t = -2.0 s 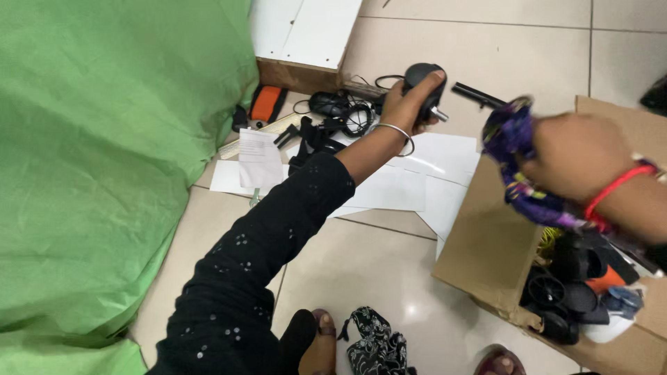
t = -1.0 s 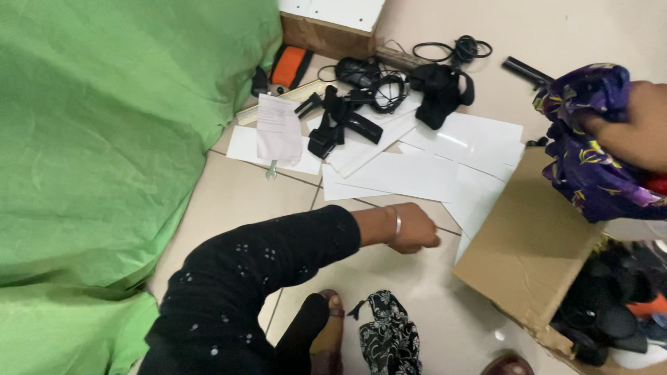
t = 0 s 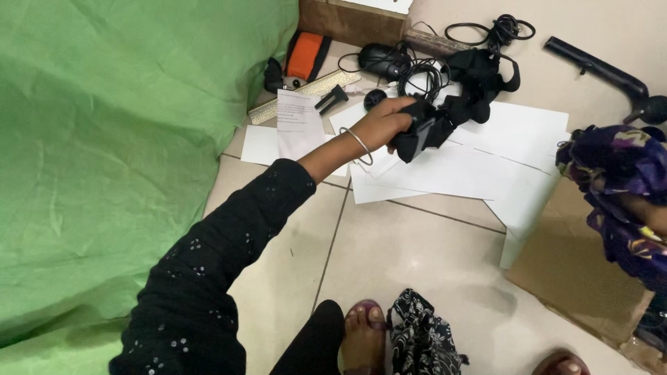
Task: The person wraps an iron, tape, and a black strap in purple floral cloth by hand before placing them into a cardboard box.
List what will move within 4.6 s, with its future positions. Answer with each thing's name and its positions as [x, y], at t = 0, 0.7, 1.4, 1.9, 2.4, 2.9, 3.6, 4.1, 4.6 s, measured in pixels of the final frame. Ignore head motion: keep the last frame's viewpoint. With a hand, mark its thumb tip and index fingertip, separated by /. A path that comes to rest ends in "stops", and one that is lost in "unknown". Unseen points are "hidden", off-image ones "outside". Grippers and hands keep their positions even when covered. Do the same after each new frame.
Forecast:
purple floral cloth: [617, 193] [523, 218] [487, 280] [478, 286] [457, 250] [433, 237] [430, 224] [394, 221] [381, 232]
black head strap mount: [429, 125] [440, 202] [417, 160] [398, 182] [383, 195] [371, 193] [368, 189] stops
left hand: [405, 124]/[421, 121] [421, 247]/[423, 227] [383, 175]/[383, 157] [422, 201]/[421, 197] [395, 205]/[393, 185] [390, 211]/[388, 197] [379, 217]/[384, 185] [375, 217]/[381, 196] [382, 220]/[387, 199]
right hand: [582, 192]/[574, 184] [550, 206]/[568, 189] [510, 268]/[510, 259] [499, 270]/[501, 259] [461, 253]/[473, 230] [394, 260]/[399, 238] [401, 247]/[394, 212] [391, 238]/[386, 206] [373, 237]/[377, 216]

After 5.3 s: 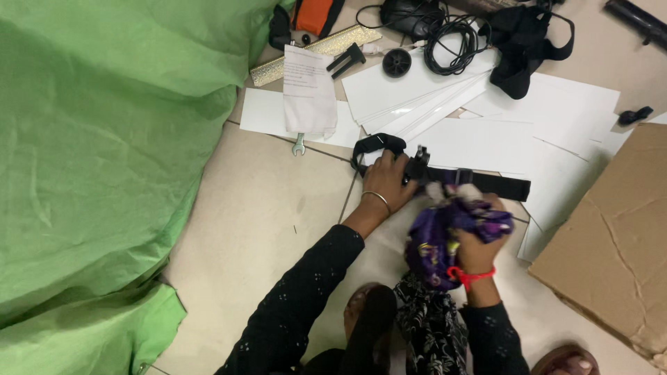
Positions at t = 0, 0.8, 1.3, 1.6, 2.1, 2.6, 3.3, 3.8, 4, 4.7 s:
purple floral cloth: [448, 229] [463, 258] [483, 219] [431, 184] [429, 204] [429, 213] [469, 216] [426, 215] [428, 224] [423, 233]
black head strap mount: [415, 167] [435, 183] [399, 170] [380, 139] [400, 158] [401, 159] [417, 182] [396, 166] [394, 186] [388, 174]
left hand: [416, 188]/[409, 160] [415, 207]/[418, 192] [397, 169]/[395, 171] [391, 188]/[389, 184] [393, 178]/[392, 173] [400, 186]/[397, 180] [415, 197]/[411, 189] [404, 208]/[401, 198] [393, 207]/[390, 182] [395, 222]/[400, 196]
right hand: [455, 219]/[466, 207] [477, 246]/[496, 243] [503, 214]/[513, 205] [412, 199]/[400, 153] [421, 194]/[422, 177] [423, 202]/[423, 187] [486, 201]/[489, 192] [423, 221]/[416, 181] [420, 227]/[415, 196] [408, 230]/[411, 208]

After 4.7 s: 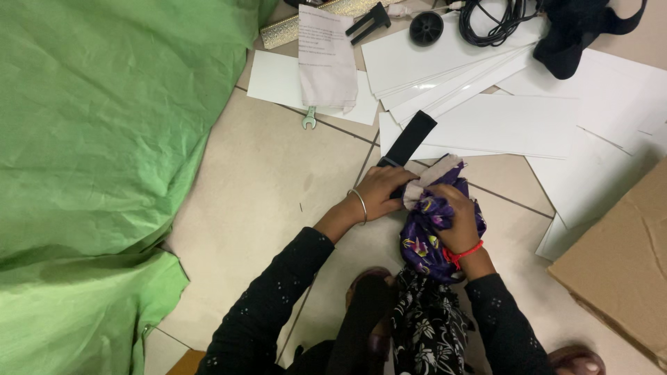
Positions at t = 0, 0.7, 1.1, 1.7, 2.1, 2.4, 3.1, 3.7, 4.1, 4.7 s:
purple floral cloth: [436, 219] [560, 174] [452, 225] [432, 243] [435, 229] [485, 199] [483, 185] [446, 161] [441, 191] [608, 200]
black head strap mount: [404, 154] [409, 164] [409, 176] [411, 182] [410, 187] [405, 168] [396, 160] [389, 127] [408, 132] outside
left hand: [406, 206]/[415, 178] [396, 175]/[393, 161] [390, 158]/[401, 173] [399, 184]/[399, 186] [414, 201]/[415, 195] [404, 173]/[406, 162] [378, 146]/[391, 141] [399, 147]/[406, 136] [378, 128]/[384, 123] outside
right hand: [420, 215]/[425, 192] [575, 150]/[581, 146] [467, 193]/[461, 188] [432, 201]/[432, 195] [426, 191]/[434, 193] [502, 172]/[501, 179] [504, 157]/[507, 151] [368, 207]/[402, 155] [470, 166]/[482, 150] outside

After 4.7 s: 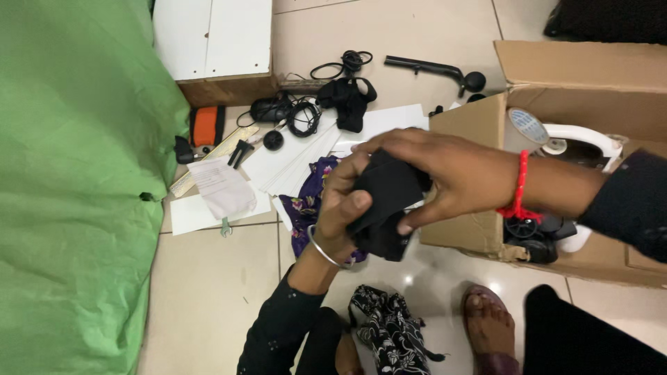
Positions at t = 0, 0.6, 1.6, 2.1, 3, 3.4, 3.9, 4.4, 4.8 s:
purple floral cloth: [311, 208] [311, 208] [286, 207] [287, 213] [305, 239] [329, 231] [343, 164] outside [296, 27]
black head strap mount: [388, 203] [589, 187] hidden hidden hidden hidden hidden [521, 205] [521, 205]
black head strap mount: [348, 100] [348, 100] [341, 106] [387, 109] [283, 198] [250, 220] [219, 223] outside [299, 66]
left hand: [369, 192]/[372, 191] [563, 250]/[552, 196] [343, 240]/[335, 217] [321, 241]/[314, 221] [257, 229]/[249, 220] [241, 239]/[222, 228] [189, 217]/[189, 229] outside outside
right hand: [406, 224]/[370, 154] [594, 191]/[569, 171] [364, 144]/[347, 125] [384, 82]/[369, 79] [286, 159]/[284, 166] [345, 225]/[304, 202] [370, 137]/[358, 125] outside outside

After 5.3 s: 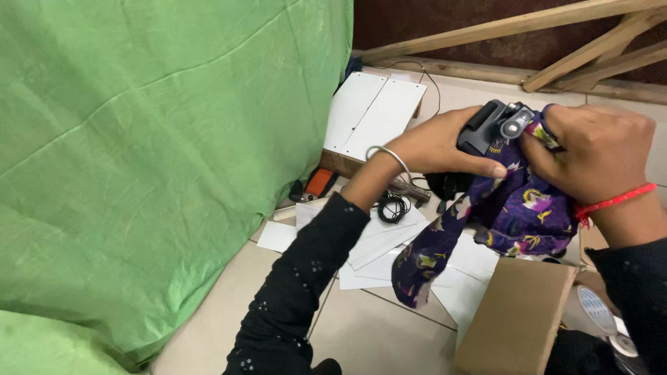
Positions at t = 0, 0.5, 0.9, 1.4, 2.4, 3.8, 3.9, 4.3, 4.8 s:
purple floral cloth: [505, 203] [514, 212] [510, 156] [491, 221] [464, 204] [438, 182] [432, 182] [484, 170] [482, 206]
black head strap mount: [482, 141] [476, 153] [464, 150] [485, 177] [473, 177] hidden hidden [488, 116] [467, 147]
left hand: [492, 170]/[495, 131] [493, 151]/[498, 127] [488, 83]/[479, 99] [507, 124]/[482, 146] [486, 98]/[501, 116] [443, 103]/[434, 97] [442, 101]/[436, 95] [494, 137]/[482, 76] [474, 117]/[473, 91]
right hand: [525, 132]/[560, 140] [548, 139]/[531, 147] [519, 108]/[525, 93] [512, 115]/[509, 110] [488, 120]/[495, 106] [450, 169]/[447, 178] [451, 173]/[435, 151] [521, 101]/[522, 91] [515, 110]/[508, 124]

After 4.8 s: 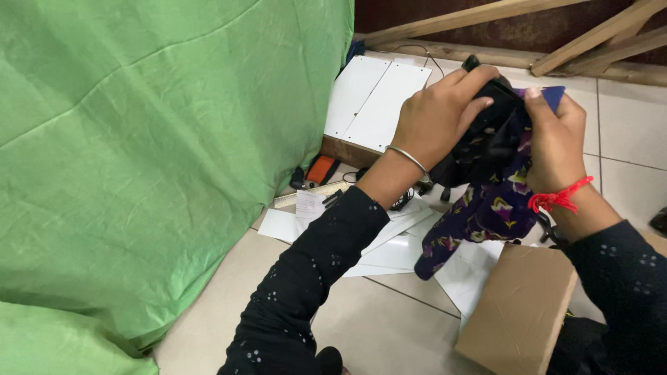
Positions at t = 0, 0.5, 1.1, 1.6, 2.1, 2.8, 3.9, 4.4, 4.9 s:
purple floral cloth: [495, 193] [491, 146] [484, 146] [518, 144] [451, 182] [503, 162] [481, 154] [471, 138] [467, 149]
black head strap mount: [482, 130] [460, 90] [458, 73] [430, 65] [465, 69] [424, 74] [492, 91] [472, 69] [470, 69]
left hand: [491, 98]/[492, 69] [475, 58]/[459, 58] [468, 64]/[476, 67] [383, 37]/[395, 30] [450, 41]/[454, 43] [367, 7]/[377, 20] [423, 77]/[425, 85] [464, 83]/[474, 106] [451, 78]/[463, 110]
right hand: [533, 91]/[525, 106] [497, 107]/[499, 79] [491, 101]/[497, 101] [565, 74]/[564, 72] [460, 107]/[452, 103] [599, 78]/[564, 96] [517, 95]/[543, 79] [466, 153]/[467, 134] [464, 155]/[466, 135]

